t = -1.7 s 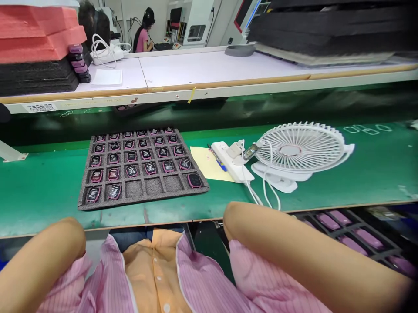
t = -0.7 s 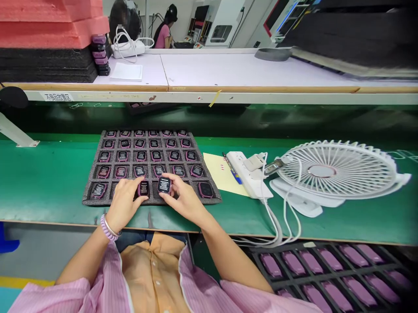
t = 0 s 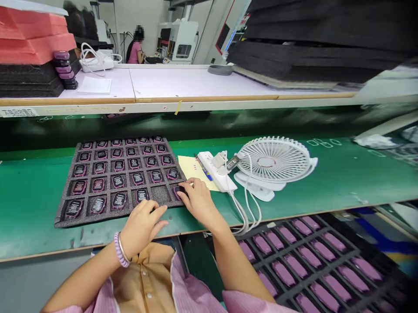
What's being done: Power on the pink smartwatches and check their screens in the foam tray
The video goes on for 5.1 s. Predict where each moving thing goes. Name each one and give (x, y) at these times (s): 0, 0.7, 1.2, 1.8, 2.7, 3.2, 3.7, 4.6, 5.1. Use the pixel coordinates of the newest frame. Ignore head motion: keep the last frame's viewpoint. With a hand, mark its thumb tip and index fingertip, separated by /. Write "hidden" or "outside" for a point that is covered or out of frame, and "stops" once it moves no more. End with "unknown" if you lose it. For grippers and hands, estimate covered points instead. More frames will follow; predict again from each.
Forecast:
pink smartwatch: (178, 191) (163, 171) (137, 158) (139, 161) (140, 164) (140, 164) (140, 164) (140, 165) (138, 162)
left hand: (165, 221)/(167, 209) (168, 218)/(164, 215) (166, 226)/(168, 214) (155, 209)/(158, 206) (155, 206)/(157, 205) (155, 208)/(156, 206) (155, 208)/(156, 207) (155, 208)/(157, 206) (163, 224)/(166, 220)
right hand: (180, 190)/(178, 185) (162, 166)/(157, 162) (142, 161)/(137, 149) (143, 163)/(136, 154) (147, 165)/(136, 158) (146, 165)/(137, 158) (146, 165)/(137, 158) (146, 166)/(136, 159) (142, 164)/(135, 157)

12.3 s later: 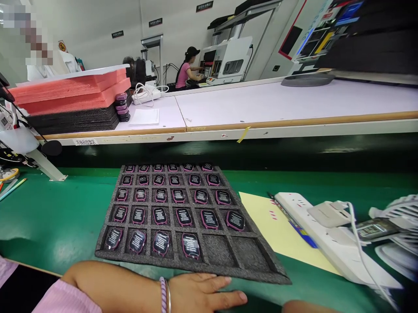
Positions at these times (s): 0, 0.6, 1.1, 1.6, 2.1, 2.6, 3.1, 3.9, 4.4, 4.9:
pink smartwatch: hidden hidden (179, 173) (175, 176) (179, 176) (179, 172) (192, 143) (187, 111) (173, 168) (174, 169)

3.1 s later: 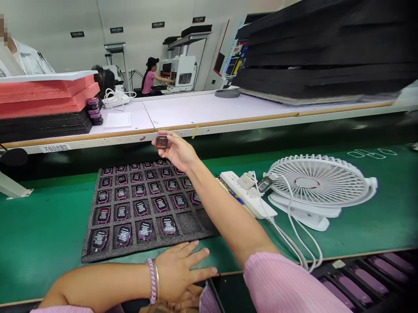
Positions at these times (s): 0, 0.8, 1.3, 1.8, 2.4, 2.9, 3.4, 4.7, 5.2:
pink smartwatch: (161, 142) (155, 117) (149, 163) (150, 164) (156, 159) (169, 157) (185, 154) (145, 170) (145, 172)
right hand: (163, 136)/(159, 134) (155, 129)/(150, 106) (148, 171)/(145, 153) (148, 170)/(145, 155) (162, 167)/(157, 148) unknown

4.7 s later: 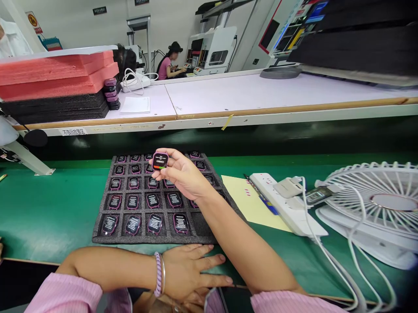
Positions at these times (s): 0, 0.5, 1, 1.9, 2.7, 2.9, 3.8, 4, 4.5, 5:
right hand: (160, 173)/(158, 153) (159, 170)/(156, 155) (159, 163)/(158, 154) (158, 173)/(157, 154) (157, 173)/(155, 151) (156, 172)/(156, 153) (157, 176)/(157, 155) (158, 175)/(158, 156) (161, 157)/(162, 156) (162, 157)/(160, 156)

